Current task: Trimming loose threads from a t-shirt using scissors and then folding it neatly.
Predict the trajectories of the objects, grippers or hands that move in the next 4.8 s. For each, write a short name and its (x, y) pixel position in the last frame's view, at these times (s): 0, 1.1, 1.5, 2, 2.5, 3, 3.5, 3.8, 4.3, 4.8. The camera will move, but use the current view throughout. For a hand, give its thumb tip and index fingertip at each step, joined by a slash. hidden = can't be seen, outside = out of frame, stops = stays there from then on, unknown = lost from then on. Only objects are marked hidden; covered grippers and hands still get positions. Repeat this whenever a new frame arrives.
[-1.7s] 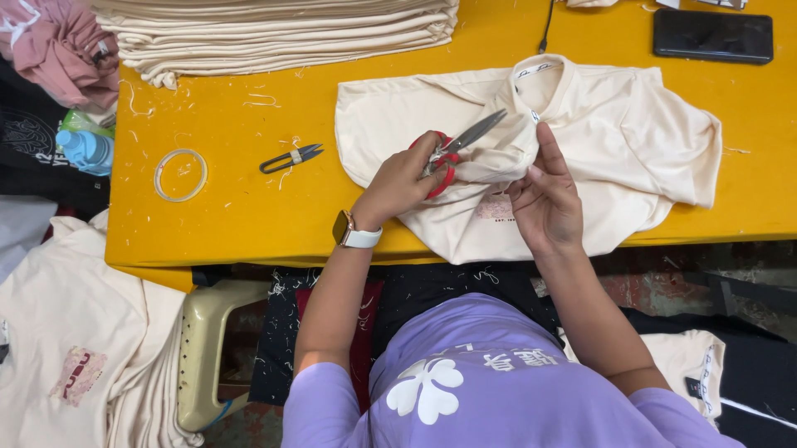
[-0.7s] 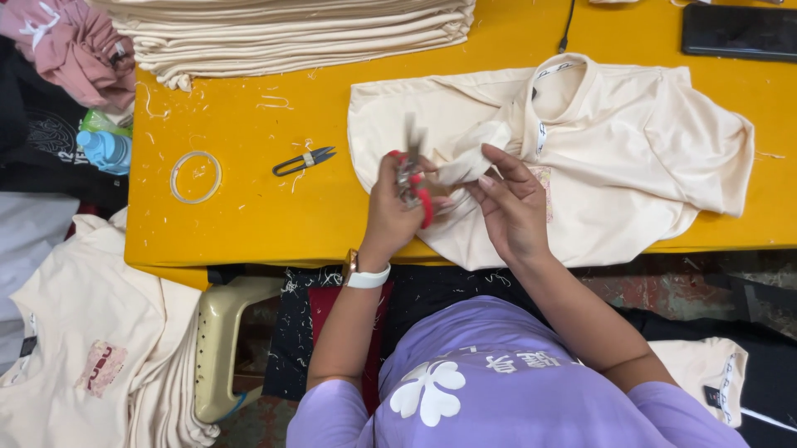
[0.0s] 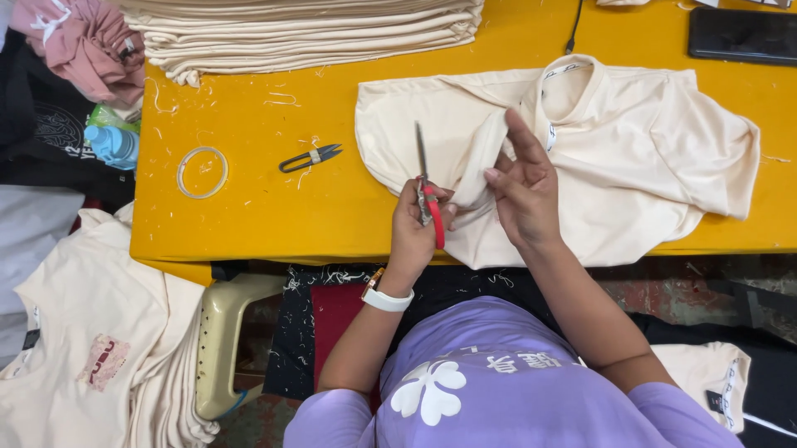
red-handled scissors: (426, 189) (440, 224) (447, 223) (450, 222) (454, 224) (461, 222) (467, 220) (461, 222) (450, 206) (447, 238)
left hand: (456, 206)/(441, 196) (430, 259)/(427, 225) (437, 256)/(438, 227) (438, 258)/(438, 226) (440, 261)/(443, 231) (448, 259)/(453, 232) (456, 259)/(457, 231) (458, 261)/(460, 231) (448, 242)/(452, 214) (434, 271)/(436, 249)
right hand: (486, 172)/(509, 115) (475, 197)/(498, 146) (478, 201)/(499, 154) (486, 195)/(515, 145) (497, 194)/(520, 155) (492, 200)/(517, 152) (497, 199)/(523, 154) (491, 204)/(521, 153) (498, 209)/(514, 169) (491, 201)/(523, 153)

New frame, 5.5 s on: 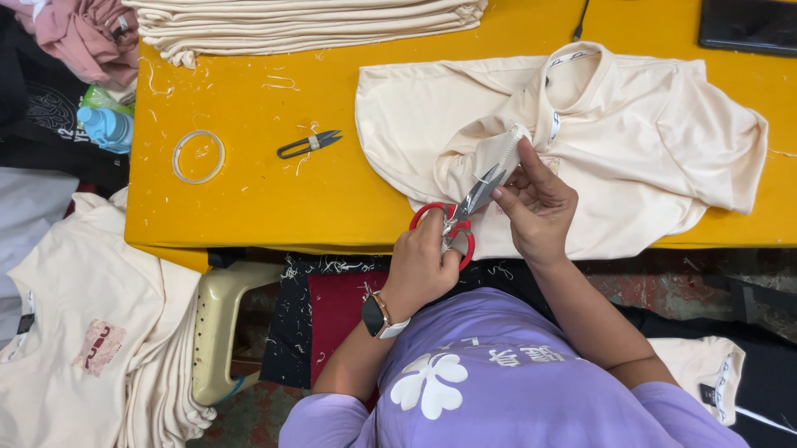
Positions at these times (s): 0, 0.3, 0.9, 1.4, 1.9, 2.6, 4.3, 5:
cream t-shirt: (570, 149) (571, 150) (572, 145) (570, 145) (572, 147) (572, 146) (488, 191) (542, 110)
red-handled scissors: (458, 215) (460, 215) (447, 193) (439, 200) (457, 212) (448, 207) hidden (284, 167)
left hand: (446, 252)/(448, 225) (450, 255)/(453, 228) (477, 210)/(457, 195) (465, 220)/(450, 197) (451, 246)/(447, 223) (451, 243)/(446, 214) unknown
right hand: (492, 190)/(527, 143) (491, 193)/(524, 147) (492, 192)/(515, 146) (495, 185)/(515, 148) (494, 187)/(519, 144) (493, 185)/(519, 141) outside (480, 214)/(477, 214)

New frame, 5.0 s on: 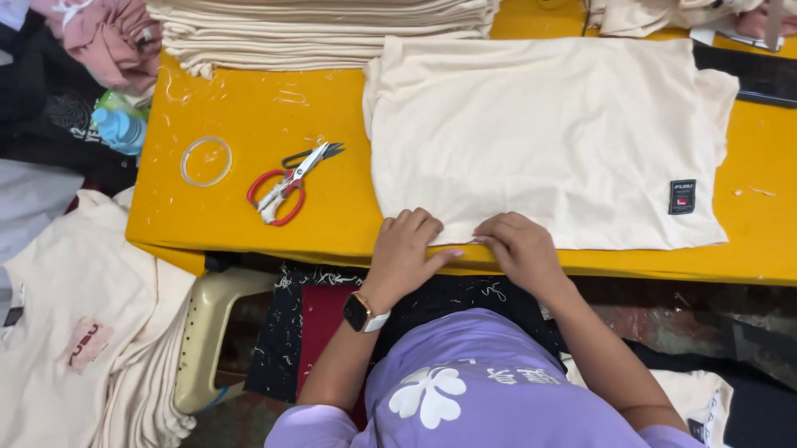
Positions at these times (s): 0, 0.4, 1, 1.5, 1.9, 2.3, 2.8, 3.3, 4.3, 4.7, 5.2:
cream t-shirt: (542, 143) (545, 148) (547, 139) (555, 139) (540, 136) (548, 141) (545, 145) (555, 144) (556, 144) (553, 144) (566, 145)
red-handled scissors: (293, 180) (293, 180) (293, 180) (293, 180) (293, 180) (293, 180) (293, 180) (295, 180) (440, 173) (283, 164) (286, 167)
left hand: (457, 254)/(440, 233) (431, 236)/(448, 215) (449, 221)/(439, 192) (452, 231)/(437, 194) (445, 183)/(456, 167) (433, 207)/(443, 184) (433, 210)/(442, 186) (284, 209)/(276, 183) (412, 193)/(423, 170) (285, 186)/(269, 175) (460, 202)/(437, 181)
right hand: (479, 239)/(476, 239) (649, 148)/(639, 151) (484, 171)/(484, 157) (459, 106)/(461, 99) (479, 159)/(475, 157) (470, 153)/(472, 150) (474, 159)/(476, 157) (481, 149)/(485, 147) (485, 142)/(489, 148) (510, 211)/(513, 200) (496, 230)/(519, 201)

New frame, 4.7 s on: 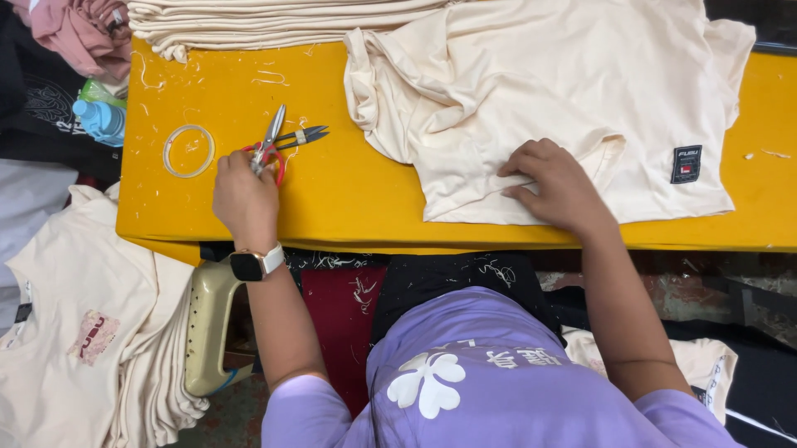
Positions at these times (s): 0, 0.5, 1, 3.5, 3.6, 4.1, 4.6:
cream t-shirt: (548, 112) (560, 113) (538, 136) (531, 132) (523, 133) (545, 126) (553, 137)
left hand: (269, 170)/(252, 160) (449, 180)/(422, 159) (302, 183)/(290, 182) (326, 198)/(349, 157) (328, 210)/(369, 179) (357, 184)/(338, 161) (304, 179)/(291, 157)
right hand: (504, 187)/(506, 174) (489, 207)/(512, 176) (691, 216)/(722, 213) unknown

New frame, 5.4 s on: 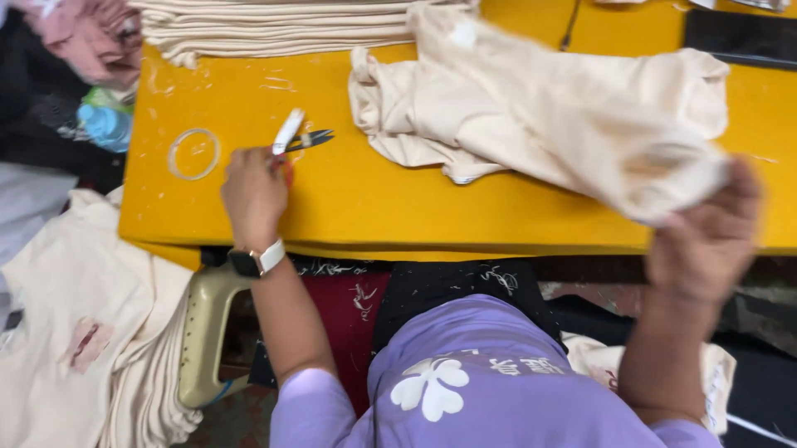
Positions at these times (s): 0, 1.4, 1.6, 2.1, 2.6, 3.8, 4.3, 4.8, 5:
cream t-shirt: (548, 112) (539, 110) (538, 111) stops
red-handled scissors: (279, 149) (515, 222) (516, 223) (516, 227) (515, 228) (524, 227) (489, 203) (512, 236) (514, 233)
left hand: (279, 162)/(268, 148) (495, 257)/(508, 215) (496, 259)/(509, 222) (494, 261)/(506, 228) (495, 259)/(507, 227) (508, 263)/(516, 229) (504, 234)/(508, 199) (488, 264)/(500, 237) (492, 264)/(502, 236)
right hand: (667, 218)/(728, 169) (557, 208)/(601, 167) (559, 208)/(601, 166) (556, 207)/(595, 167) (554, 211)/(592, 172) (560, 210)/(596, 171) (554, 210)/(599, 159) (566, 207)/(606, 168) (562, 208)/(603, 169)

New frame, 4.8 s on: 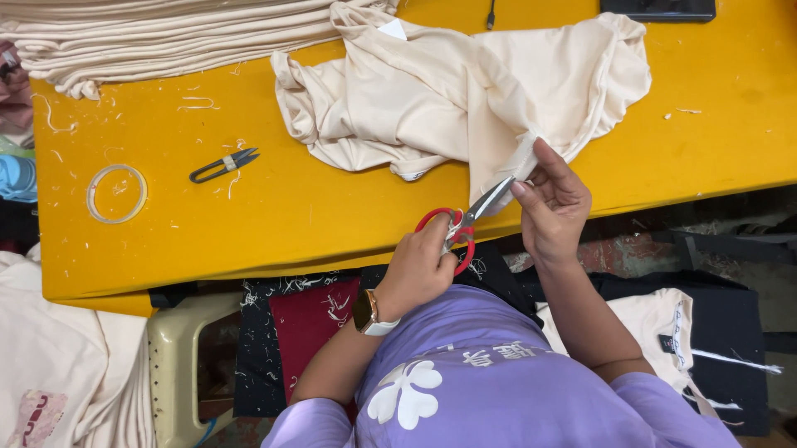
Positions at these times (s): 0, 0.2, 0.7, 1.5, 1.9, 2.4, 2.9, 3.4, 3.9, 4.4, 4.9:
cream t-shirt: (463, 97) (462, 95) (460, 95) (461, 94) (461, 90) (461, 90) (463, 89) (465, 93) (473, 90) (475, 87) (445, 102)
red-handled scissors: (464, 223) (466, 220) (474, 210) (472, 185) (468, 181) (477, 181) (471, 182) (424, 194) (440, 175) (429, 215) (341, 254)
left hand: (446, 255)/(454, 226) (450, 255)/(456, 224) (460, 247)/(469, 213) (479, 195)/(476, 176) (479, 196)/(473, 176) (470, 191)/(472, 171) (462, 190)/(464, 173) (407, 212)/(416, 182) (461, 196)/(447, 179) (449, 240)/(426, 227) (356, 264)/(340, 267)
right hand: (511, 186)/(542, 142) (507, 188)/(539, 144) (501, 189)/(530, 145) (497, 193)/(532, 132) (497, 195)/(531, 134) (496, 194)/(518, 136) (494, 191)/(515, 138) (504, 184)/(529, 124) (484, 202)/(507, 149) (529, 147)/(507, 88) (470, 109)/(457, 60)

